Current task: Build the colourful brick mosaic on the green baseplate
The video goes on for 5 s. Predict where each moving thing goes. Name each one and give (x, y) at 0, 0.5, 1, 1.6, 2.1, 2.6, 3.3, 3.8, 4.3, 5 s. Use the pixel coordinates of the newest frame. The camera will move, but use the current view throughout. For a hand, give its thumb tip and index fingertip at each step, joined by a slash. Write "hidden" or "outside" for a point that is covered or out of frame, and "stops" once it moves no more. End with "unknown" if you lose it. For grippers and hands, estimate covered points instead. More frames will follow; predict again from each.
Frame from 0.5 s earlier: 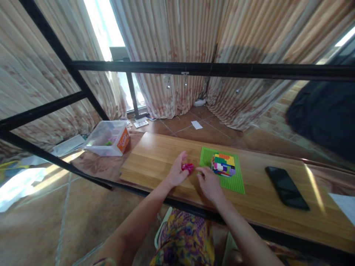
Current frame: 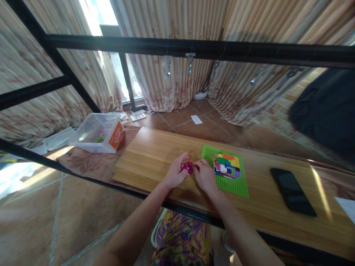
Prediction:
small magenta brick: hidden (204, 190) (229, 191) (231, 159) (227, 159) (232, 159) (232, 159) hidden hidden hidden
small magenta brick: hidden hidden hidden hidden hidden hidden (231, 180) (230, 160) stops
left hand: (184, 170)/(188, 155) (204, 190)/(203, 192) (226, 188)/(223, 194) (211, 185)/(212, 187) (212, 186)/(214, 189) (211, 183)/(213, 182) (227, 183)/(229, 174) (215, 177)/(218, 172) (211, 176)/(213, 173) (183, 177)/(184, 173)
right hand: (194, 166)/(191, 168) (203, 192)/(200, 192) (231, 192)/(227, 188) (232, 161)/(230, 160) (228, 159)/(227, 160) (238, 170)/(234, 167) (233, 183)/(228, 179) (233, 161)/(230, 160) (230, 161)/(229, 161) (237, 167)/(236, 164)

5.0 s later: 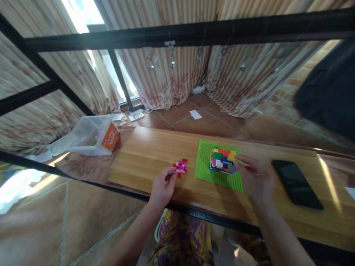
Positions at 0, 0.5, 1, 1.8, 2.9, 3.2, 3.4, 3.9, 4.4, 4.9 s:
small pink brick: hidden hidden (207, 167) (224, 156) (223, 156) hidden hidden hidden hidden hidden
small red brick: hidden hidden hidden hidden (184, 165) (195, 160) (223, 152) (220, 153) (221, 153) hidden
left hand: (175, 175)/(177, 171) (182, 181)/(177, 161) (191, 174)/(189, 158) (187, 167)/(191, 166) (183, 165)/(184, 159) (183, 164)/(183, 158) (184, 166)/(185, 159) (184, 167)/(185, 160) (184, 167)/(185, 161) (180, 162)/(181, 157)
right hand: (231, 162)/(231, 159) (188, 171)/(182, 170) (211, 168)/(208, 168) (229, 156)/(225, 158) (186, 166)/(182, 166) (199, 160)/(196, 160) (223, 152)/(221, 153) (223, 153)/(219, 155) (223, 154)/(218, 157) (213, 175)/(209, 173)

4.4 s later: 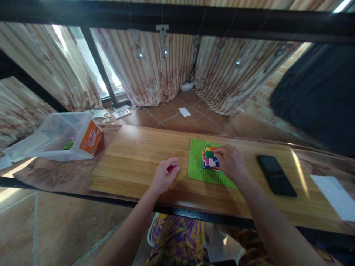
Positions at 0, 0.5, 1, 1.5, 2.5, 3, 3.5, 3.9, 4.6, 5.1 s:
small red brick: hidden hidden hidden (206, 161) (214, 150) (210, 150) hidden hidden hidden hidden
left hand: (178, 168)/(179, 162) (174, 163)/(174, 157) (165, 158)/(168, 154) (174, 165)/(174, 156) (174, 165)/(175, 157) unknown
right hand: (216, 153)/(211, 156) (208, 175)/(204, 173) (178, 170)/(175, 170) (209, 163)/(207, 162) (217, 150)/(211, 147) (217, 157)/(209, 148) (201, 168)/(194, 162) (177, 167)/(173, 167) (222, 154)/(221, 153) (217, 153)/(214, 153)

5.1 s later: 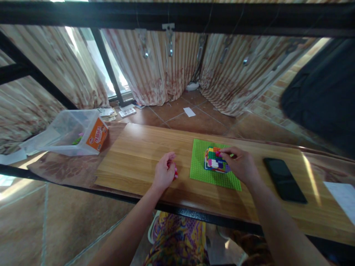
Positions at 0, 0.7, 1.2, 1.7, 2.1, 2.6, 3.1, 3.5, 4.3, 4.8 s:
small pink brick: hidden hidden hidden hidden (179, 168) (209, 164) (207, 172) (232, 154) (221, 153) (223, 155)
small light pink brick: hidden hidden hidden hidden hidden hidden hidden (193, 173) (190, 174) (206, 177)
right hand: (221, 154)/(219, 154) (224, 152)/(220, 151) (184, 176)/(179, 171) (179, 169)/(175, 168) (185, 169)/(180, 169) (210, 164)/(210, 162) (207, 175)/(206, 172) (229, 155)/(226, 155) (222, 153)/(218, 154) (215, 178)/(211, 173)

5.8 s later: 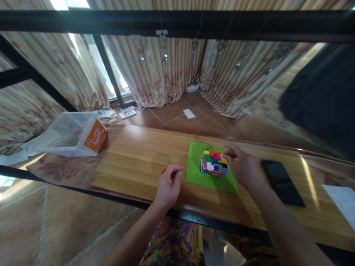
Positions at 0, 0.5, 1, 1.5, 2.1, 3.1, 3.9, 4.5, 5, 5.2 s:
small magenta brick: hidden hidden hidden hidden hidden hidden (224, 168) (218, 159) stops
left hand: (181, 173)/(182, 172) (160, 171)/(162, 170) (161, 172)/(163, 171) (162, 173)/(164, 171) (162, 173)/(164, 171) (176, 185)/(173, 163) (175, 181)/(178, 170) stops
right hand: (225, 155)/(222, 147) (223, 156)/(216, 147) (223, 155)/(218, 144) (221, 156)/(221, 145) (218, 158)/(221, 150) (175, 171)/(171, 170) (226, 170)/(225, 167) (221, 158)/(220, 157) stops

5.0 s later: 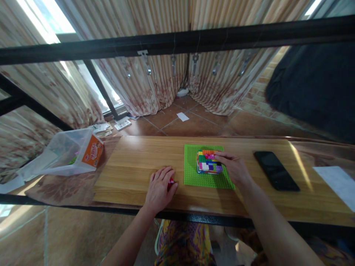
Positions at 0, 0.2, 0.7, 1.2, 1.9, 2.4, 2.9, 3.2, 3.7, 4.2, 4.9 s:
small dark pink brick: hidden hidden hidden hidden hidden hidden (220, 162) (213, 159) stops
left hand: (175, 184)/(176, 173) (175, 184)/(176, 173) (175, 184)/(176, 173) (175, 184)/(176, 173) (172, 184)/(169, 166) (168, 181)/(170, 168) (169, 180)/(172, 171) (168, 180)/(172, 171) (169, 180)/(172, 171) (169, 181)/(172, 171) (168, 183)/(172, 171)
right hand: (214, 156)/(214, 154) (214, 156)/(214, 155) (214, 157)/(214, 156) (212, 159)/(212, 157) (178, 174)/(174, 174) (175, 175)/(173, 178) (221, 163)/(219, 162) (216, 160)/(215, 160) (214, 160)/(216, 158) (206, 166)/(206, 165) (174, 180)/(173, 182)

